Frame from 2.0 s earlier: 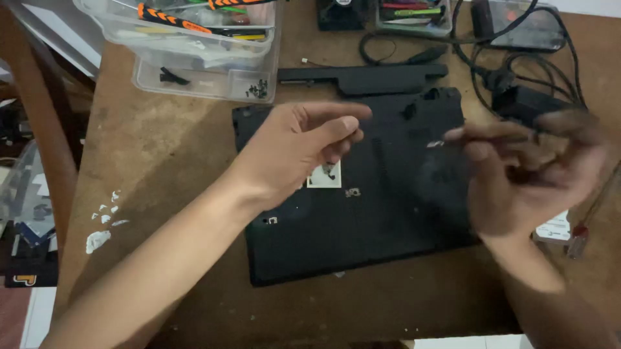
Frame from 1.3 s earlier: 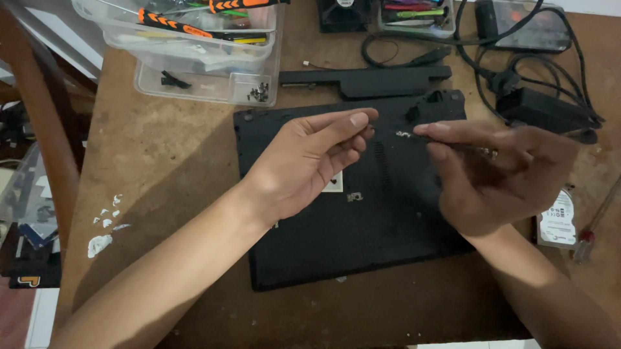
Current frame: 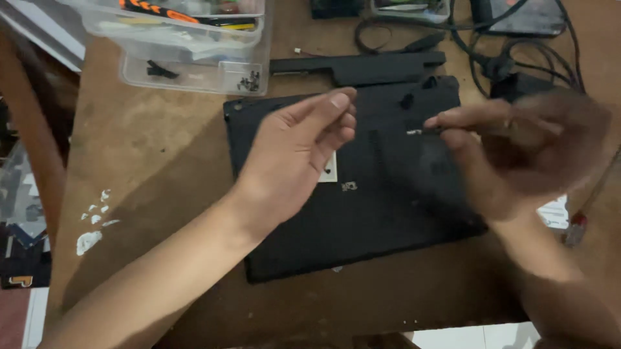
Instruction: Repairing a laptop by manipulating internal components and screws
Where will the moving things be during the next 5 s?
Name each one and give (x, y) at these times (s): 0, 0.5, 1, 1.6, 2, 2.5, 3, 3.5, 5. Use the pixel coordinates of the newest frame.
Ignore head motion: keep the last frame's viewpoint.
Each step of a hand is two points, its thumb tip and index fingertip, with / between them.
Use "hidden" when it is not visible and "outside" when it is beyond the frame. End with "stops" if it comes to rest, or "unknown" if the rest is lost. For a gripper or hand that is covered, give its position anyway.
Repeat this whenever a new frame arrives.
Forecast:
thin black precision screwdriver: (456, 127) (456, 162) (460, 162) (442, 146) (383, 173) (375, 177) (372, 187) stops
tiny black screw: (376, 134) (388, 148) (386, 141) hidden hidden hidden hidden hidden hidden
left hand: (337, 103)/(355, 94) (380, 139)/(395, 137) (377, 132)/(385, 137) (388, 163)/(395, 158) (359, 191)/(355, 184) (354, 193)/(347, 179) (347, 177)/(362, 157) (316, 190)/(317, 128) (317, 195)/(306, 132)
right hand: (454, 126)/(508, 100) (448, 170)/(513, 156) (447, 166)/(514, 156) (447, 159)/(422, 137) (387, 186)/(385, 151) (379, 191)/(368, 166) (374, 202)/(365, 180) (374, 196)/(385, 167) (363, 193)/(397, 179)

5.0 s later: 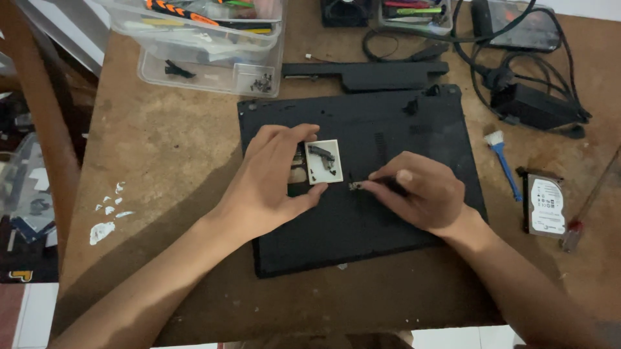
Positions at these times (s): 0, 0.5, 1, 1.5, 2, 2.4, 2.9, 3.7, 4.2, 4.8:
thin black precision screwdriver: (382, 179) (377, 185) (383, 178) (382, 177) (377, 181) (366, 146) (331, 150) (359, 142) (357, 151) (358, 145)
left hand: (324, 190)/(315, 130) (322, 191)/(315, 125) (308, 193)/(312, 123) (305, 192)/(310, 121) (305, 192)/(310, 124) (308, 189)/(310, 120) (309, 191)/(307, 119) (320, 188)/(321, 164) (318, 192)/(316, 171) (327, 190)/(322, 178)
right hand: (369, 189)/(404, 171) (376, 196)/(395, 180) (376, 195)/(401, 165) (369, 191)/(403, 165) (369, 195)/(390, 169) (358, 162)/(392, 126) (334, 166)/(354, 129) (356, 156)/(393, 120) (350, 163)/(381, 128) (350, 160)/(383, 121)

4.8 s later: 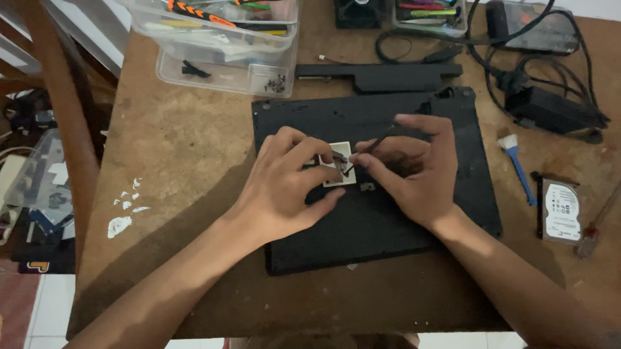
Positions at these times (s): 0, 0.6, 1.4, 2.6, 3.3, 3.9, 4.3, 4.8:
thin black precision screwdriver: (373, 146) (387, 142) (410, 135) (381, 163) (386, 199) (393, 198) (390, 200) (396, 196)
tiny black screw: hidden hidden (345, 162) (334, 180) hidden hidden hidden hidden
left hand: (340, 190)/(335, 178) (321, 157)/(320, 190) (342, 165)/(341, 166) (340, 180)/(359, 156) (365, 202)/(379, 173) (337, 182)/(339, 141) (325, 223)/(315, 139) (324, 222)/(314, 140)
right hand: (363, 161)/(399, 123) (379, 156)/(415, 120) (396, 144)/(447, 115) (379, 182)/(427, 144) (386, 212)/(372, 192) (390, 214)/(408, 182) (385, 219)/(400, 189) (378, 211)/(412, 181)

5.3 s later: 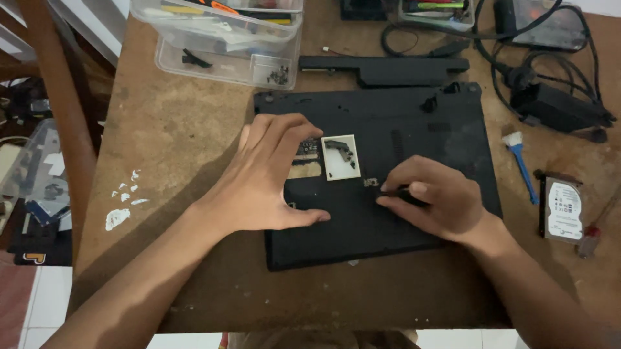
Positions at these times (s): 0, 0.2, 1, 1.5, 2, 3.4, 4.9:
thin black precision screwdriver: (400, 194) (398, 194) (402, 198) (402, 194) (400, 198) (381, 142) (360, 152)
left hand: (327, 218)/(317, 134) (327, 218)/(317, 134) (327, 220)/(318, 131) (327, 219)/(316, 128) (326, 219)/(316, 129) (331, 200)/(323, 124) (333, 192)/(332, 151)
right hand: (383, 202)/(418, 181) (389, 205)/(413, 178) (383, 205)/(426, 187) (382, 201)/(423, 182) (389, 213)/(416, 182) (367, 160)/(409, 122) (350, 167)/(385, 124)

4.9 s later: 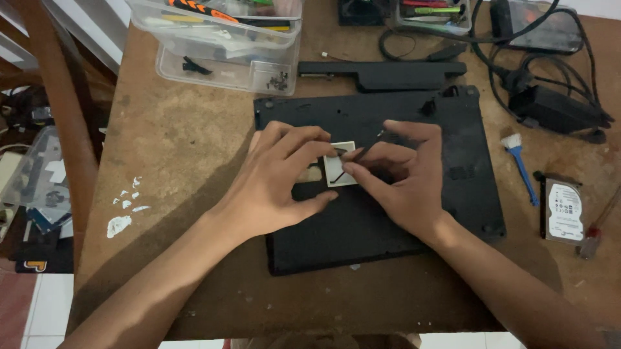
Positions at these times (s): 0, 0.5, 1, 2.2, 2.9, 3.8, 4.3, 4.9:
thin black precision screwdriver: (360, 155) (364, 153) (374, 150) (297, 212) (285, 213) (290, 219) (295, 211) (292, 214)
left hand: (333, 195)/(333, 155) (334, 193)/(332, 163) (341, 185)/(337, 163) (295, 223)/(288, 218) (273, 202)/(277, 197) (290, 249)/(283, 185) stops
right hand: (350, 170)/(384, 127) (352, 169)/(392, 129) (359, 164)/(410, 129) (302, 220)/(287, 210) (296, 219)/(282, 209) (298, 221)/(280, 217) (294, 214)/(307, 219) (301, 226)/(290, 210)

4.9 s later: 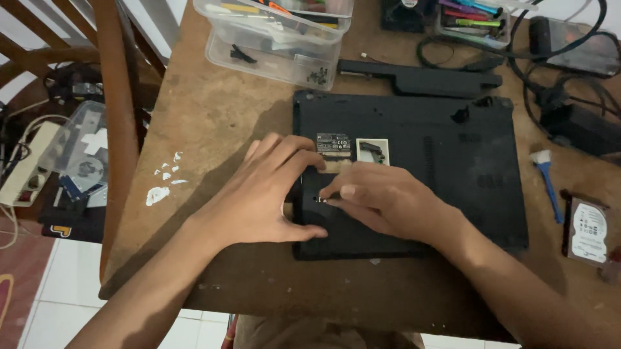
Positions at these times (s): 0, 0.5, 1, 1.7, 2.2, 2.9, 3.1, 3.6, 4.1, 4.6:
thin black precision screwdriver: (335, 196) (341, 191) (329, 200) (328, 200) (369, 167) (457, 127) (455, 127) (446, 134) (443, 135) (426, 143)
left hand: (323, 234)/(322, 168) (325, 236)/(321, 168) (325, 234)/(320, 166) (323, 235)/(321, 166) (327, 235)/(322, 166) (383, 180)/(389, 157) (378, 180)/(373, 166) (378, 178)/(382, 162) (376, 180)/(386, 152) (378, 179)/(381, 146)
right hand: (335, 211)/(344, 187) (328, 201)/(346, 179) (325, 216)/(339, 198) (333, 203)/(324, 198) (346, 178)/(343, 172) (440, 134)/(491, 112) (437, 136)/(487, 111) (429, 142)/(477, 118) (424, 146)/(474, 120) (415, 152)/(460, 124)

